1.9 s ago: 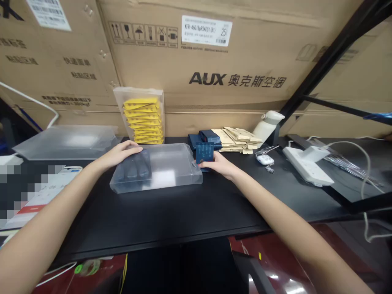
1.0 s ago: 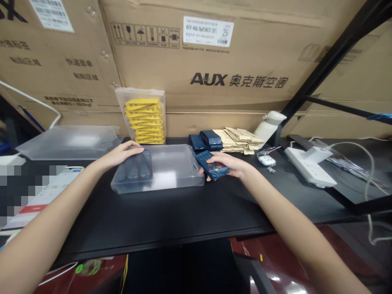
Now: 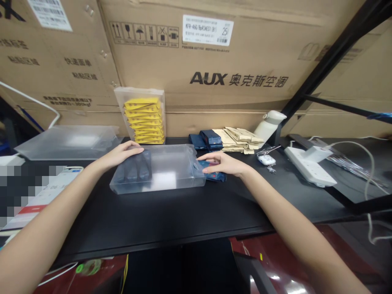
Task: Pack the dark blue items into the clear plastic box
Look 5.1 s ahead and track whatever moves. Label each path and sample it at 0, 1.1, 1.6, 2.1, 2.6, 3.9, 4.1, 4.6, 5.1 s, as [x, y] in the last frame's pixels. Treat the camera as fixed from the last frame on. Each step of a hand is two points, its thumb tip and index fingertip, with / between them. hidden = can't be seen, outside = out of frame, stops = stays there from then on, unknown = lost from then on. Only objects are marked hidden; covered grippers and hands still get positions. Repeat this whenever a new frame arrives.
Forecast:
clear plastic box: [158, 169] [160, 170] [159, 170] [163, 168] [177, 178] [158, 173] [155, 175] [156, 176] [158, 177]
dark blue packet: [211, 171] [210, 173] [203, 170] [198, 163] [189, 172] [148, 173] stops
left hand: [144, 149]/[142, 150] [146, 150]/[144, 151] [146, 150]/[143, 151] [148, 149]/[144, 151] [162, 156]/[158, 157] [153, 164]/[149, 151] [150, 164]/[148, 152] [152, 165]/[150, 153] [153, 166]/[152, 153]
right hand: [203, 173]/[197, 162] [195, 170]/[210, 165] [198, 183]/[190, 167] [194, 168]/[193, 157] [192, 171]/[187, 167] [205, 152]/[204, 152] [203, 155]/[200, 152] [200, 156]/[198, 148] [202, 154]/[196, 142]

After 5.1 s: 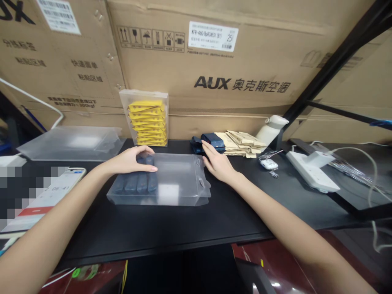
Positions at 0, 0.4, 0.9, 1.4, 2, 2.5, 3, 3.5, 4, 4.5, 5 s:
clear plastic box: [160, 180] [159, 176] [158, 175] [157, 172] [157, 172] [157, 172] [160, 174] [161, 175] [161, 177] [163, 185] [163, 183]
dark blue packet: [200, 144] [212, 150] [212, 152] [207, 158] [208, 154] [205, 156] [202, 164] [194, 167] [189, 178] [182, 193] [182, 172]
left hand: [155, 169]/[154, 156] [154, 166]/[151, 154] [153, 164]/[150, 152] [153, 161]/[146, 151] [153, 161]/[146, 151] [154, 162]/[147, 151] [158, 161]/[149, 152] [158, 162]/[151, 153] [158, 165]/[153, 154] [159, 170]/[157, 158] [161, 169]/[158, 158]
right hand: [204, 157]/[199, 144] [224, 142]/[227, 140] [223, 141]/[226, 142] [207, 155]/[210, 148] [206, 155]/[205, 159] [204, 155]/[200, 161] [202, 163]/[204, 161] [198, 161]/[201, 162] [200, 177]/[194, 170] [198, 197]/[181, 183] [188, 173]/[186, 161]

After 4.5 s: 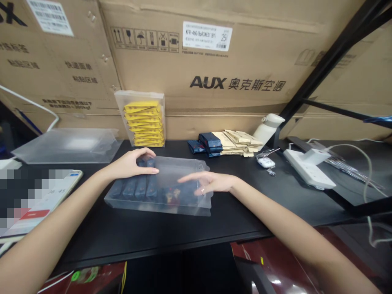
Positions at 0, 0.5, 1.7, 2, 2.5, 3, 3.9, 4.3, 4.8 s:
dark blue packet: [179, 194] [180, 172] [166, 181] [161, 175] stops
left hand: [156, 171]/[155, 159] [159, 170]/[155, 158] [165, 173]/[161, 162] [160, 170]/[157, 159] [155, 166]/[151, 156] stops
right hand: [196, 197]/[178, 183] [186, 173]/[183, 161] [183, 199]/[170, 179] [186, 175]/[181, 173] [208, 154]/[204, 155] [205, 156]/[203, 152] [198, 165]/[196, 152] [199, 165]/[195, 156] [202, 159]/[200, 160]

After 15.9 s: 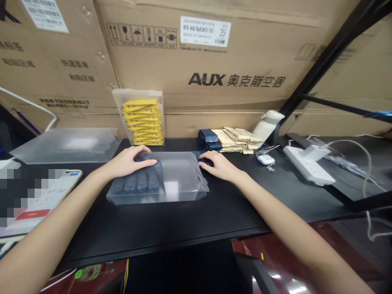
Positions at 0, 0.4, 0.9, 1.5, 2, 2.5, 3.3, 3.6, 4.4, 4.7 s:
dark blue packet: [202, 158] [204, 162] [207, 163] [209, 172] [206, 167] stops
right hand: [200, 163]/[198, 160] [203, 168]/[198, 160] [209, 165]/[200, 160] [209, 173]/[198, 167] [199, 172]/[196, 164] stops

